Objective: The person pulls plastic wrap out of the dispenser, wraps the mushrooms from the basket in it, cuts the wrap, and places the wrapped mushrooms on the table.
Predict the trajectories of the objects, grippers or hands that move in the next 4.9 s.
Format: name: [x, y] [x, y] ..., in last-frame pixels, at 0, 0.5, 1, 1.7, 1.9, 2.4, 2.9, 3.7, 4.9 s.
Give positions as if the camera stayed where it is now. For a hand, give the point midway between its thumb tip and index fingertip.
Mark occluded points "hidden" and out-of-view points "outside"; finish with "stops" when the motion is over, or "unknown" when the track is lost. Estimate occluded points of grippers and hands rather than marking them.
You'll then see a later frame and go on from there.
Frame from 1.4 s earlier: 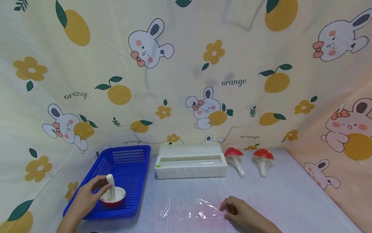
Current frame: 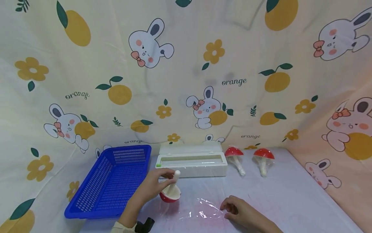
red and white toy mushroom: [171, 189] [183, 192] [196, 193] [201, 195] [201, 195] [202, 195] [203, 195] [193, 194] [194, 191]
clear plastic wrap sheet: [194, 200] [197, 201] [200, 200] [203, 202] [203, 202] [204, 198] [204, 191] [198, 192] [196, 191]
left hand: [180, 178] [195, 183] [207, 188] [210, 191] [210, 192] [210, 194] [210, 193] [188, 186] [175, 203]
right hand: [226, 213] [226, 213] [226, 214] [227, 214] [226, 212] [220, 193] [215, 194] [215, 198] [215, 197]

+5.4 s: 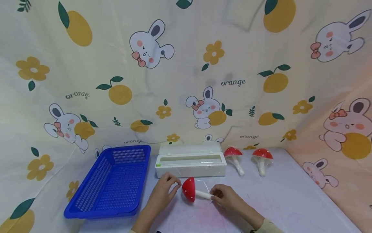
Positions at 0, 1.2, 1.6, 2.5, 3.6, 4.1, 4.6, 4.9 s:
red and white toy mushroom: [193, 191] [194, 189] [195, 186] [193, 180] [190, 170] [191, 165] [189, 156] [188, 150]
clear plastic wrap sheet: [196, 189] [199, 188] [199, 185] [198, 179] [196, 170] [196, 168] [196, 159] [194, 154]
left hand: [183, 185] [192, 178] [189, 181] [193, 177] [184, 166] [188, 166] [187, 158] [185, 152]
right hand: [214, 197] [215, 194] [214, 194] [213, 185] [211, 171] [211, 166] [210, 157] [208, 150]

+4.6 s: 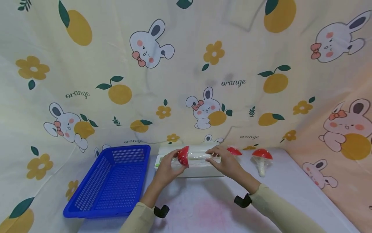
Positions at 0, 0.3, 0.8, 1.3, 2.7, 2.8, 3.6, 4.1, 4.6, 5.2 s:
red and white toy mushroom: [189, 156] [187, 150] [186, 143] [185, 137] [184, 128] [185, 131] [187, 159] [188, 178] [189, 188] [190, 191]
clear plastic wrap sheet: [195, 159] [194, 154] [193, 149] [192, 143] [192, 136] [192, 139] [194, 159] [193, 174] [193, 182] [195, 190]
left hand: [187, 158] [185, 152] [184, 145] [182, 139] [181, 130] [181, 134] [183, 161] [185, 179] [187, 190] [188, 191]
right hand: [209, 157] [207, 150] [207, 143] [206, 136] [208, 124] [208, 128] [210, 157] [211, 177] [209, 188] [209, 192]

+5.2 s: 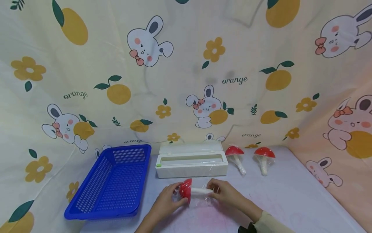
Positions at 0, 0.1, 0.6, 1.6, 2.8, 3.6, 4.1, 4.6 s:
red and white toy mushroom: [191, 191] [191, 190] [191, 187] [190, 184] [190, 182] [184, 181] stops
clear plastic wrap sheet: [196, 190] [196, 190] [196, 189] [195, 187] [192, 188] [171, 187] stops
left hand: [189, 191] [189, 190] [188, 186] [187, 183] [186, 182] [161, 172] [162, 165] [164, 162]
right hand: [211, 192] [209, 192] [209, 192] [208, 184] [209, 181] [201, 170] [193, 161] [185, 160]

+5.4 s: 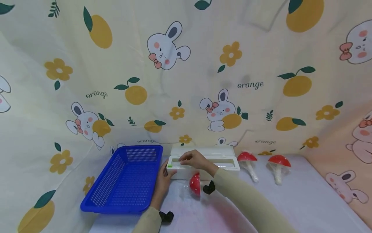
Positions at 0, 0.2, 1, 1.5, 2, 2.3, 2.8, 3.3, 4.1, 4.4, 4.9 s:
green slide cutter: [170, 166] [170, 166] [170, 166] [170, 166] [170, 166] [170, 166] [172, 165] [174, 166] [180, 167] [191, 166] [200, 166]
right hand: [183, 162] [182, 162] [176, 165] [175, 165] [174, 165] [176, 166] [178, 166] [180, 167] [186, 167] [196, 168] [206, 168]

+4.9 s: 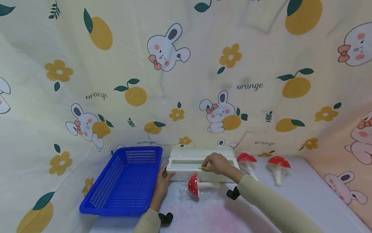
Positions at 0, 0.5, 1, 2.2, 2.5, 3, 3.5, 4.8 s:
green slide cutter: [200, 168] [204, 168] [219, 168] [233, 168] stops
left hand: [175, 165] [174, 165] [175, 165] [174, 165] [174, 166] [176, 173] [182, 181] [188, 183]
right hand: [206, 169] [210, 169] [224, 170] [238, 170] [231, 167] [221, 171] [217, 180] [213, 185]

